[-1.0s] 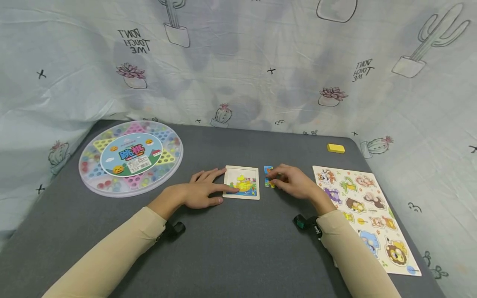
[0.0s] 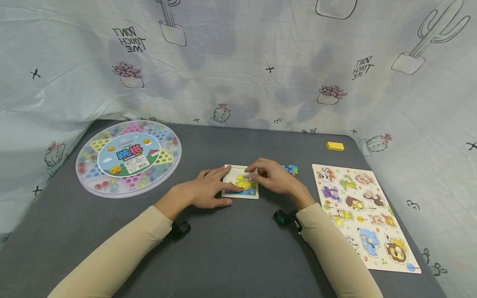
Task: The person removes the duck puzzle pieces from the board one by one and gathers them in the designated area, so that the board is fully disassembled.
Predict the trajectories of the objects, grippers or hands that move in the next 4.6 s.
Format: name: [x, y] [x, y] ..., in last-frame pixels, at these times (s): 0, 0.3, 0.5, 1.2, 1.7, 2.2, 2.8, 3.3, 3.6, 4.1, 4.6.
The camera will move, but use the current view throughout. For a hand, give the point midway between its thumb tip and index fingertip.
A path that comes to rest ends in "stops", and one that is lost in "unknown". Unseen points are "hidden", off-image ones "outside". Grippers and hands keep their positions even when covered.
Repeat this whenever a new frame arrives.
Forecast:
yellow cross-shaped jigsaw piece: [241, 181] [241, 181] [241, 181] [242, 180] [243, 180] [246, 179] [262, 178] [275, 180] [280, 181] stops
right hand: [247, 176] [242, 175] [240, 176] [239, 177] [240, 178] [244, 176] [261, 175] [274, 176] [280, 178] stops

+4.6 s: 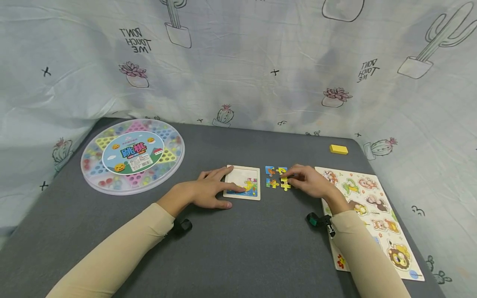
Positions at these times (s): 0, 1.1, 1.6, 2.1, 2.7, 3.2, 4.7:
yellow and pink jigsaw edge piece: [252, 183] [252, 183] [252, 183] [252, 183] [252, 182] [253, 182] [261, 176]
right hand: [283, 180] [269, 175] [256, 175] [250, 177] [249, 179] [249, 180] [259, 175]

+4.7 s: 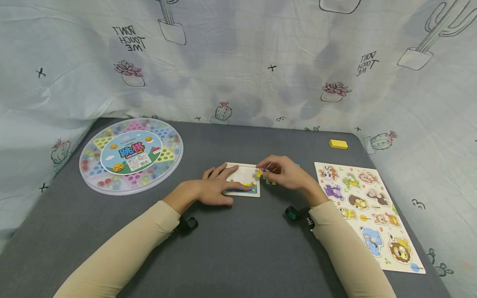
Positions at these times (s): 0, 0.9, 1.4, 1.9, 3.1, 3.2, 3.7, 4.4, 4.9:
yellow and pink jigsaw edge piece: [260, 173] [286, 176] [293, 178] [295, 180] stops
left hand: [240, 195] [239, 195] [238, 195] [238, 195] [238, 192] [237, 189] [229, 180] [226, 180] unknown
right hand: [258, 172] [284, 176] [291, 178] [294, 179] [285, 175] [282, 175] [262, 174] [236, 181] [230, 182]

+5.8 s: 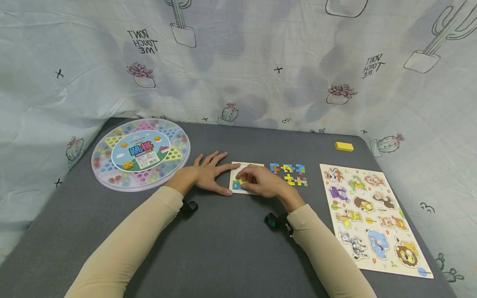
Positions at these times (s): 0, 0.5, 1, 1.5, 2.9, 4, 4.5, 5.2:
blue and green jigsaw corner piece: [237, 185] [238, 184] [238, 183] [241, 182] [269, 180] [276, 191] [276, 193] [277, 197]
right hand: [236, 183] [235, 182] [236, 181] [238, 179] [267, 178] [273, 190] [274, 191] [268, 183]

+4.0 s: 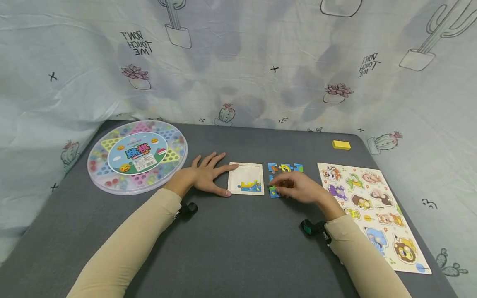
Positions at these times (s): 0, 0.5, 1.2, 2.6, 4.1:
right hand: [271, 190] [273, 191] [267, 184] [241, 184] [242, 186]

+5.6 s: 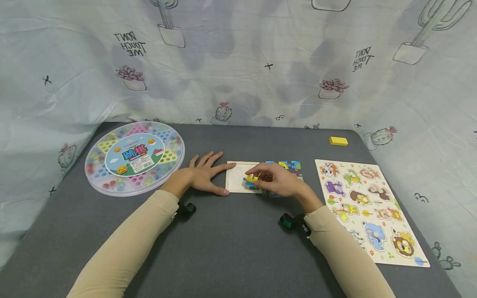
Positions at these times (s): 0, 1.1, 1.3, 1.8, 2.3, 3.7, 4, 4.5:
yellow and blue jigsaw edge piece: [251, 180] [280, 183] [285, 186] [289, 192] stops
right hand: [249, 180] [279, 184] [284, 185] [288, 191] [286, 191] [266, 178] [259, 177] [252, 181]

